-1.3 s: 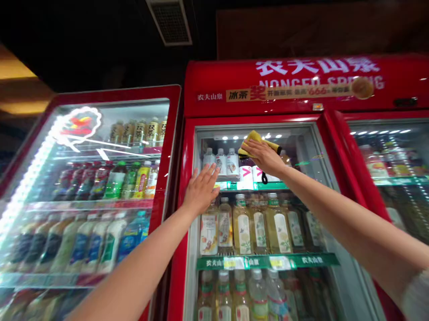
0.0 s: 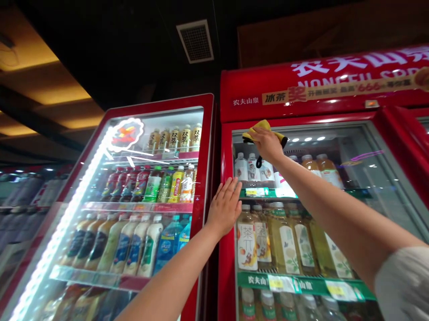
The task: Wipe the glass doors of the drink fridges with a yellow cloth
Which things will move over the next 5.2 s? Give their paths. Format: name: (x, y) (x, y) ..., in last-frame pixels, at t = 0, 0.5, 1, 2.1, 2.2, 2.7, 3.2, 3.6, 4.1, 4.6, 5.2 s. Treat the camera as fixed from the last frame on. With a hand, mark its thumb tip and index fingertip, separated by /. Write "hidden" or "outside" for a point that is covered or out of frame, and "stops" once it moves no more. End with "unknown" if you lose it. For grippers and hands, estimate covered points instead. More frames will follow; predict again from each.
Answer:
yellow cleaning cloth: (263, 133) (237, 125) (235, 160) (254, 181) (261, 190) (290, 193) (265, 169) (233, 166) (199, 154) (199, 151) (196, 147)
left hand: (238, 201)/(242, 183) (236, 203)/(242, 185) (234, 223)/(237, 199) (242, 247)/(243, 216) (244, 250)/(245, 218) (255, 254)/(256, 222) (239, 239)/(241, 216) (204, 226)/(208, 206) (181, 205)/(184, 187) (173, 185)/(176, 170) (161, 172)/(163, 158)
right hand: (257, 141)/(247, 134) (229, 134)/(220, 130) (235, 173)/(221, 172) (251, 195)/(235, 189) (260, 206)/(243, 202) (288, 211)/(270, 200) (257, 181)/(245, 172) (226, 179)/(218, 166) (195, 164)/(188, 158) (195, 161)/(190, 151) (192, 153)/(188, 146)

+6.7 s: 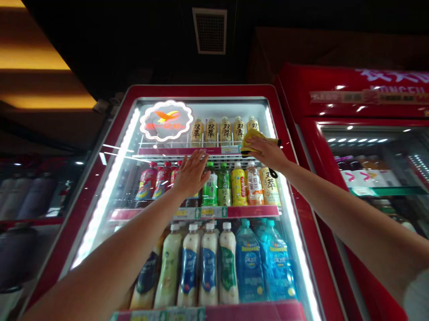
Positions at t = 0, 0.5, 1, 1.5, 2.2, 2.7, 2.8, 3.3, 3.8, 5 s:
yellow cleaning cloth: (256, 141) (240, 138) (229, 134) (239, 135) (221, 136) (216, 145) (198, 143) (192, 136) (182, 142) (121, 142)
left hand: (208, 172)/(209, 155) (190, 180)/(191, 162) (191, 181)/(192, 163) (191, 182)/(192, 163) (190, 183)/(190, 164) (148, 195)/(154, 176) (141, 196)/(147, 178) (129, 203)/(135, 184) (130, 204)/(137, 185) (108, 214)/(116, 195)
right hand: (249, 152)/(244, 147) (225, 145)/(227, 140) (219, 141)/(218, 133) (229, 142)/(225, 133) (211, 142)/(211, 134) (208, 147)/(206, 139) (190, 149)/(189, 141) (183, 141)/(183, 134) (174, 148)/(171, 139) (121, 151)/(109, 145)

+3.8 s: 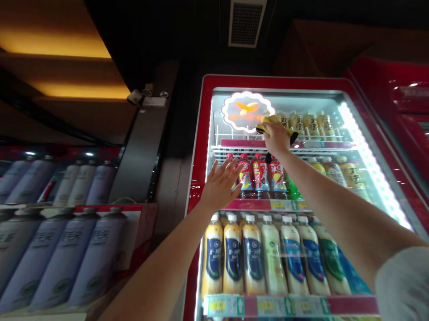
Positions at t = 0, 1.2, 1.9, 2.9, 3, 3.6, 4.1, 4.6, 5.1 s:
yellow cleaning cloth: (275, 127) (208, 125) (200, 140) (254, 140) (251, 151) (260, 145) (285, 140) (331, 138) (338, 133)
left hand: (241, 184)/(243, 166) (222, 193)/(226, 174) (213, 207)/(220, 187) (212, 216)/(222, 192) (211, 217)/(221, 193) (237, 189)/(239, 166) (264, 184)/(264, 159) (283, 184)/(283, 160) (303, 183)/(304, 160)
right hand: (265, 133)/(258, 124) (207, 134)/(195, 127) (202, 148)/(187, 147) (249, 151)/(238, 142) (245, 161)/(233, 151) (254, 155)/(242, 144) (280, 150)/(268, 139) (323, 145)/(313, 132) (334, 138)/(322, 128)

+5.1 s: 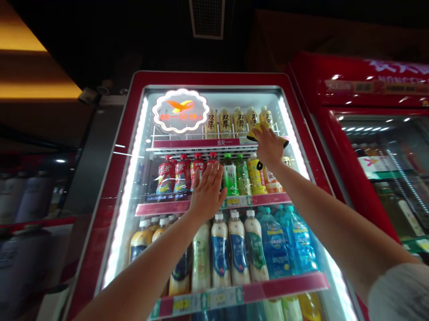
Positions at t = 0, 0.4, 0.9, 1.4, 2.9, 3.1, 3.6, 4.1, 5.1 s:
yellow cleaning cloth: (265, 135) (255, 133) (274, 138) (302, 139) (312, 153) (302, 141) (300, 142) (299, 140) (290, 154)
left hand: (224, 188)/(223, 165) (239, 183)/(239, 164) (259, 182)/(263, 161) (274, 184)/(279, 163) (277, 190)/(279, 169) (274, 197)/(277, 175) (255, 204)/(257, 180) (255, 206)/(257, 182) (241, 185)/(240, 164)
right hand: (261, 140)/(253, 130) (256, 141)/(244, 131) (272, 149)/(260, 138) (297, 148)/(286, 135) (308, 162)/(296, 152) (292, 148)/(284, 137) (297, 149)/(285, 136) (293, 143)/(280, 136) (287, 164)/(275, 156)

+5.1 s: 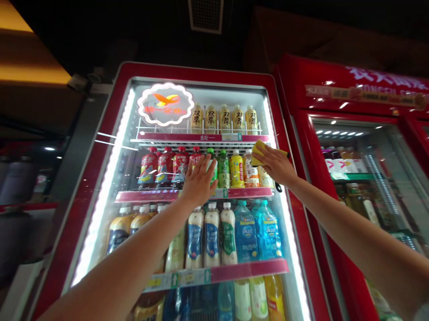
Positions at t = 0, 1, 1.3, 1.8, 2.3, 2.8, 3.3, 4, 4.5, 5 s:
yellow cleaning cloth: (264, 153) (221, 150) (219, 144) (192, 143) (172, 148) (141, 151) (120, 147) (98, 160) (107, 158) (137, 155)
left hand: (215, 180)/(216, 161) (183, 176)/(184, 158) (167, 179)/(168, 160) (152, 193)/(148, 168) (131, 206)/(129, 177) (108, 215)/(101, 184) (96, 222)/(92, 191) (89, 230)/(91, 201) (90, 229)/(92, 201) (99, 210)/(95, 183)
right hand: (261, 163)/(251, 155) (217, 161)/(211, 153) (209, 151)/(208, 140) (182, 149)/(180, 141) (163, 154)/(157, 143) (134, 160)/(128, 151) (110, 157)/(102, 153) (90, 168)/(84, 166) (102, 169)/(97, 164) (136, 166)/(122, 156)

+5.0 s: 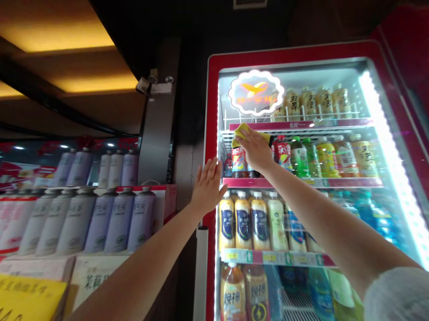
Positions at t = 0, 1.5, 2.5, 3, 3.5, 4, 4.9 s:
yellow cleaning cloth: (247, 136) (322, 135) (359, 130) (362, 126) (395, 150) (390, 131) (391, 128)
left hand: (226, 184)/(221, 161) (287, 168)/(287, 147) (320, 169)/(321, 149) (340, 171)/(342, 152) (347, 180)/(343, 154) (349, 181)/(340, 155) (373, 174)/(379, 148)
right hand: (246, 147)/(232, 138) (320, 147)/(304, 135) (354, 138)/(338, 125) (361, 135)/(343, 123) (392, 162)/(371, 147) (385, 143)/(366, 127) (390, 140)/(368, 132)

